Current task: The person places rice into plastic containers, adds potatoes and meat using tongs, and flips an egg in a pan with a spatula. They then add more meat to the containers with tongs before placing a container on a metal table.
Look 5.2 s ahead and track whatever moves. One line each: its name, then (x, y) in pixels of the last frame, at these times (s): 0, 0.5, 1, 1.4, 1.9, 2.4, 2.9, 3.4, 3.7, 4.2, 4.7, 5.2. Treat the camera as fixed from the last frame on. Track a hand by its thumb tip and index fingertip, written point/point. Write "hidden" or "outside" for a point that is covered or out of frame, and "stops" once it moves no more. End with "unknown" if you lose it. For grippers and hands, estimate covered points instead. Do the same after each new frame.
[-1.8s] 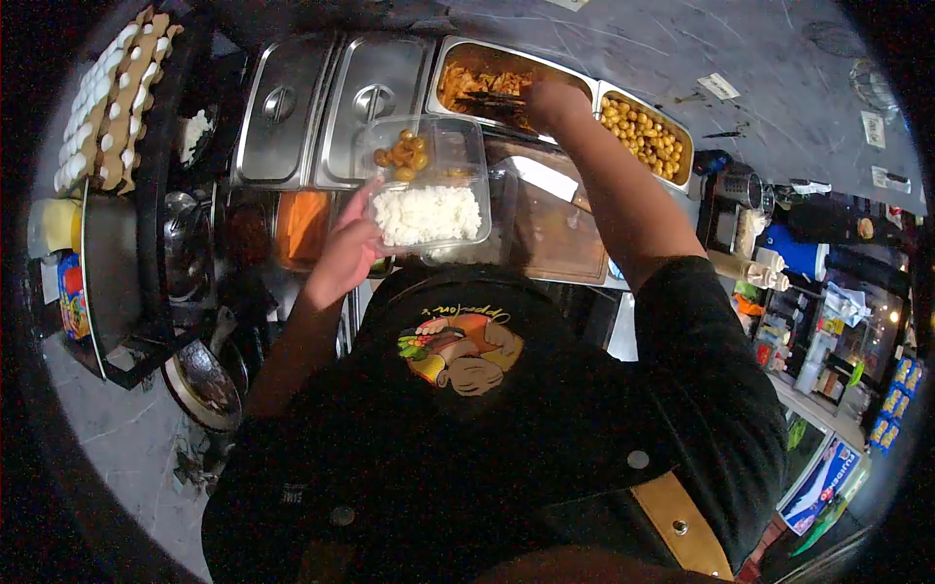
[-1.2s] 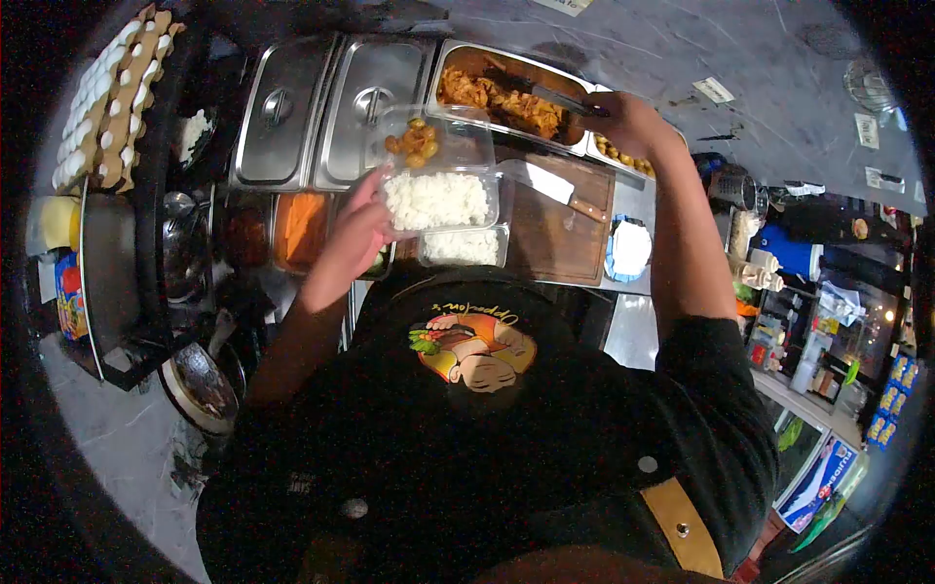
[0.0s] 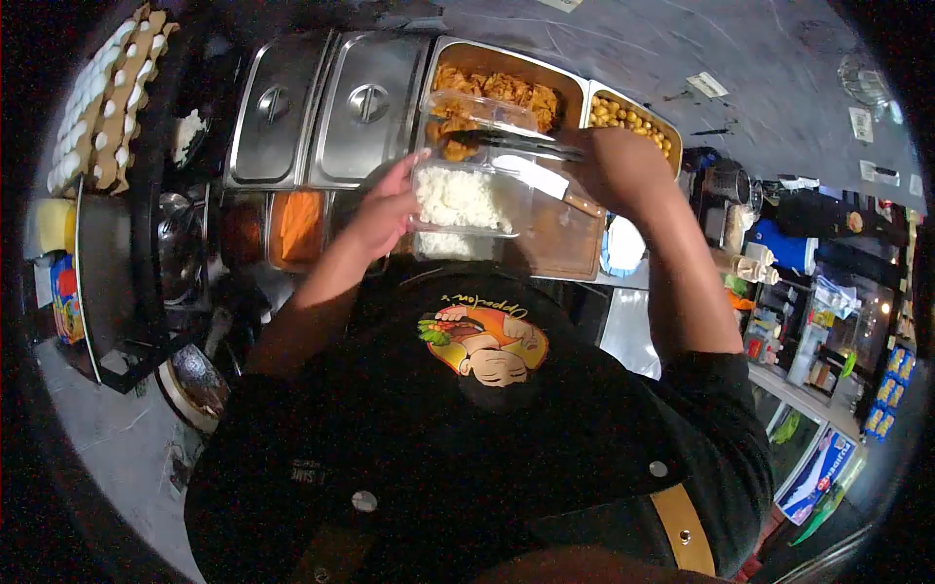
clear plastic meal container with rice: (472, 168) (475, 172) (475, 175) (476, 179) (463, 184) (436, 185) (430, 173) (449, 163) (452, 168) (435, 179) (527, 222) (566, 250)
black-tipped metal tongs: (511, 142) (502, 149) (525, 141) (512, 154) (540, 112) (501, 102) (516, 98) (518, 119) (507, 131) (535, 103) stops
wooden-handled kitchen knife: (554, 185) (554, 185) (554, 185) (554, 185) (554, 185) (554, 185) (554, 185) (554, 185) (554, 185) (554, 185) (579, 190) (584, 196)
left hand: (422, 194)/(427, 148) (421, 199)/(428, 152) (425, 206)/(431, 159) (424, 206)/(429, 158) (414, 212)/(419, 165) (387, 221)/(393, 175) (382, 210)/(387, 165) (399, 197)/(404, 152) (400, 198)/(404, 153) (386, 219)/(390, 172) (479, 249)/(484, 204) (530, 275)/(528, 241)
right hand: (582, 159)/(581, 138) (567, 157)/(573, 158) (583, 162)/(580, 147) (578, 169)/(577, 157) (594, 144)/(594, 124) (535, 111)/(541, 104) (558, 121)/(563, 109) (576, 131)/(576, 120) (568, 151)/(568, 128) (569, 125)/(571, 95) (577, 182)/(582, 185) (597, 212)/(597, 205)

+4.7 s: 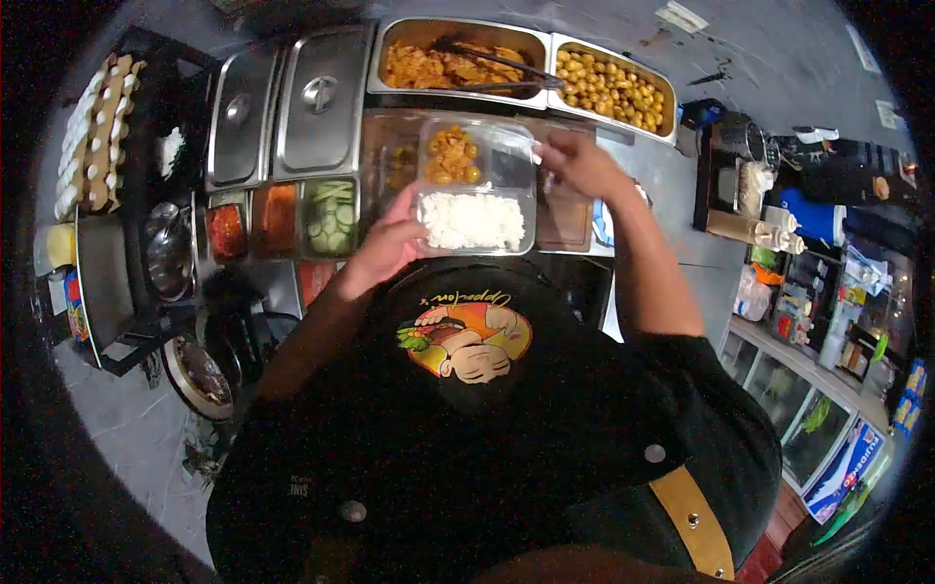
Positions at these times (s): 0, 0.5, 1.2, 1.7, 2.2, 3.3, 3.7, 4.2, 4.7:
clear plastic meal container with rice: (476, 188) (532, 218) (530, 199) stops
black-tipped metal tongs: (497, 67) (497, 67) (497, 67) (497, 67) (497, 67) (497, 67) (497, 67) (480, 59) (523, 56)
left hand: (428, 223)/(437, 176) (500, 249)/(499, 213) (485, 233)/(471, 204) (454, 256)/(446, 239) (436, 262)/(429, 255) (385, 231)/(380, 233) (267, 115)/(238, 107) (273, 106)/(255, 88) (259, 86)/(251, 73)
right hand: (539, 141)/(550, 145) (580, 177)/(581, 168) (763, 209)/(759, 179) (869, 411)/(892, 415) (873, 360)/(897, 347) (631, 235)/(626, 222) (581, 220)/(580, 206) (523, 84)/(525, 50) (570, 82)/(565, 56)

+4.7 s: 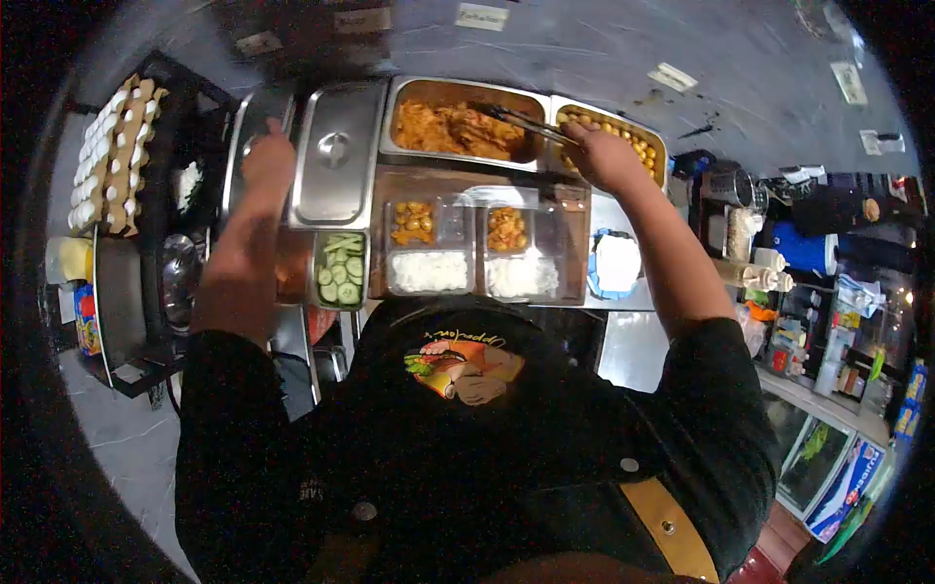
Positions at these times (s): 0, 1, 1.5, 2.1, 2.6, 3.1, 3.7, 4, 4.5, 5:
black-tipped metal tongs: (526, 123) (661, 222) (651, 229) (646, 229) (641, 236) (637, 232) (635, 230) (652, 230) (679, 247) (622, 207)
steel pan lid: (260, 143) (498, 134) (473, 139) (456, 137) (461, 132) (459, 129) (479, 122) (547, 132) (610, 150) (614, 149)
left hand: (278, 135)/(270, 120) (491, 156)/(527, 144) (471, 171)/(508, 149) (461, 165)/(497, 134) (464, 168)/(500, 131) (466, 156)/(504, 129) (500, 164)/(520, 131) (589, 176)/(602, 153) (642, 196)/(652, 181) (362, 136)/(351, 132)
right hand: (568, 149)/(564, 123) (677, 263)/(683, 244) (666, 271)/(674, 250) (662, 275)/(669, 252) (658, 279)/(664, 258) (656, 276)/(661, 254) (655, 272)/(663, 247) (662, 275)/(669, 255) (679, 292)/(685, 276) (633, 260)/(637, 237)

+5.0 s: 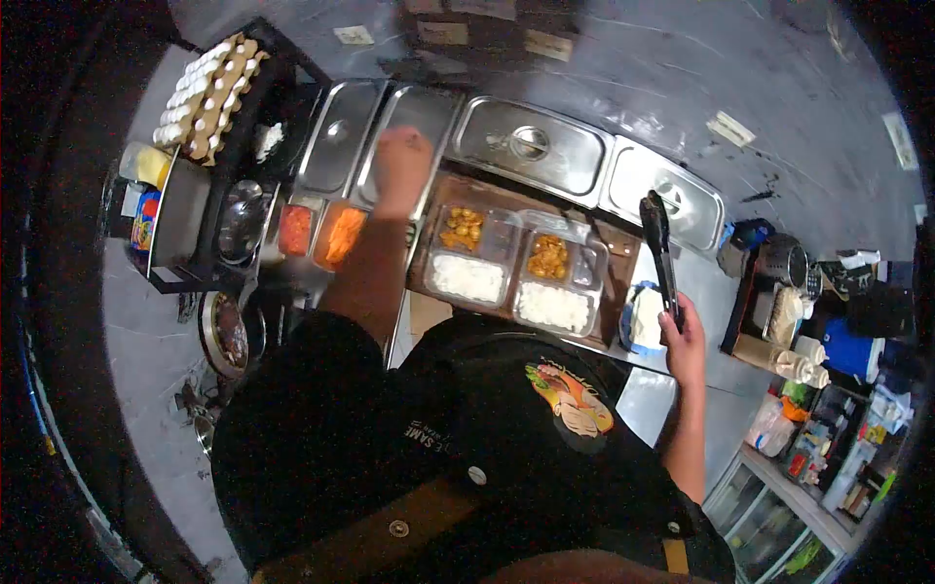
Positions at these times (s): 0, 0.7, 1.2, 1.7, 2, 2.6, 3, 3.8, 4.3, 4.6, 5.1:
black-tipped metal tongs: (662, 255) (576, 215) (597, 241) (585, 231) (564, 208) (632, 248) (620, 256) (428, 158) (412, 179) (412, 179) hidden
steel pan lid: (337, 133) (337, 133) (337, 133) (337, 133) (343, 136) (469, 150) (541, 145) (533, 140) stops
steel pan lid: (409, 140) (400, 149) (544, 151) (557, 154) (557, 154) (557, 154) hidden hidden hidden hidden hidden
left hand: (429, 136)/(421, 131) (397, 149)/(391, 149) (527, 144)/(532, 144) (354, 132)/(350, 131) (344, 130)/(338, 131) (458, 153)/(460, 141) (522, 162)/(524, 151) (402, 444)/(405, 449) (356, 446)/(354, 443) (406, 472)/(403, 467) (489, 498)/(489, 494)
right hand: (661, 312)/(671, 290) (568, 275)/(584, 251) (574, 302)/(595, 284) (566, 290)/(587, 271) (551, 272)/(574, 251) (601, 314)/(613, 295) (615, 314)/(617, 300) (447, 149)/(451, 143) (386, 256)/(373, 240) (372, 382)/(370, 375) (357, 441)/(359, 434)

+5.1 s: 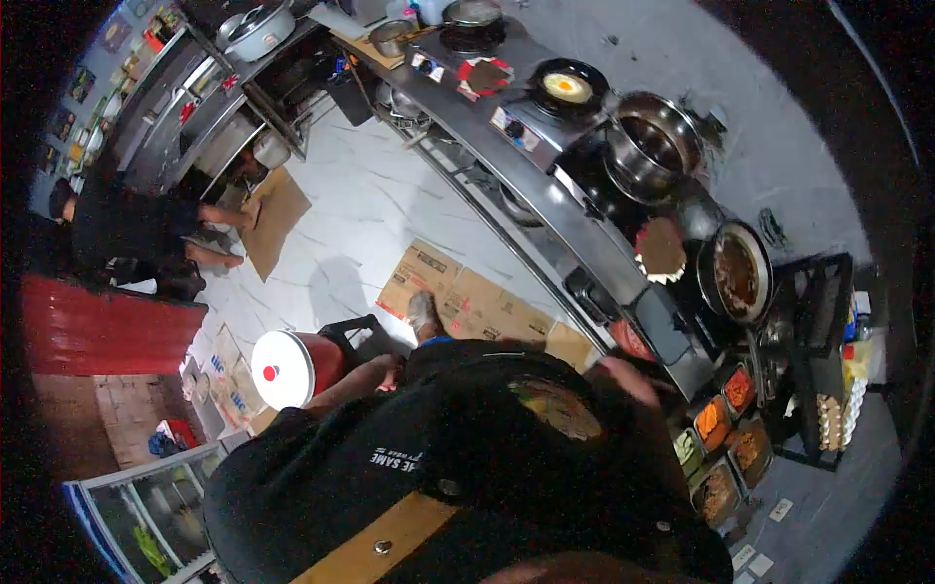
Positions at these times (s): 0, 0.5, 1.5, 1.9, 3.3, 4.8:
left hand: (403, 377)/(404, 374) (304, 275)/(306, 277) (290, 300)/(294, 297) (237, 246)/(239, 237) (223, 337)/(227, 343) (146, 390)/(149, 392)
right hand: (596, 367)/(594, 364) (450, 251)/(455, 253) (514, 142)/(524, 136) (451, 131)/(460, 133) (215, 202)/(213, 207) (92, 234)/(93, 237)

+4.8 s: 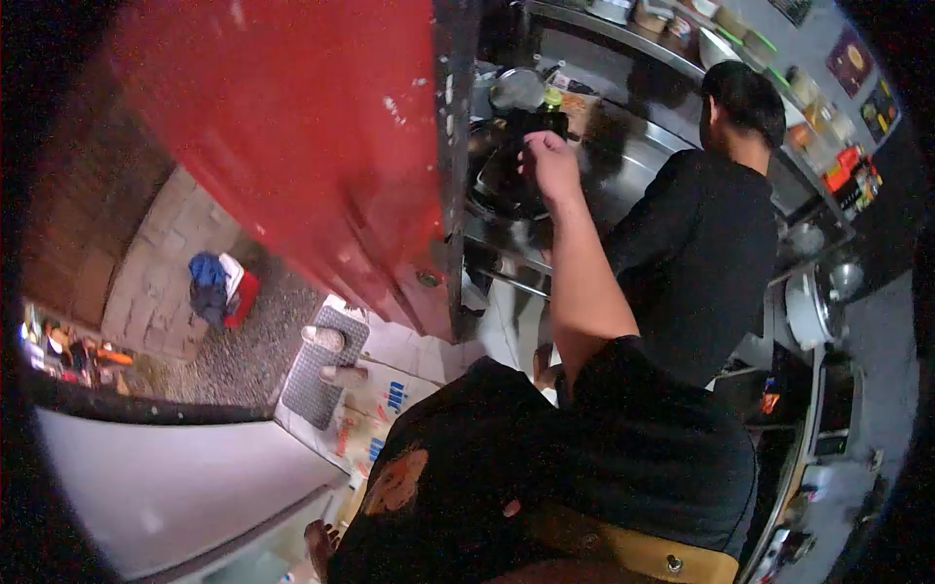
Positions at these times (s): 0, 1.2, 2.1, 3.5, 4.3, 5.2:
long metal spatula: hidden hidden hidden (624, 549) outside hidden
left hand: (326, 509)/(329, 512) (386, 326)/(387, 332) (388, 330)/(389, 334) (634, 531)/(629, 518) (753, 569)/(743, 570) outside
right hand: (531, 133)/(522, 137) (543, 49)/(545, 45) (600, 41)/(605, 47) (638, 566)/(665, 537) outside unknown

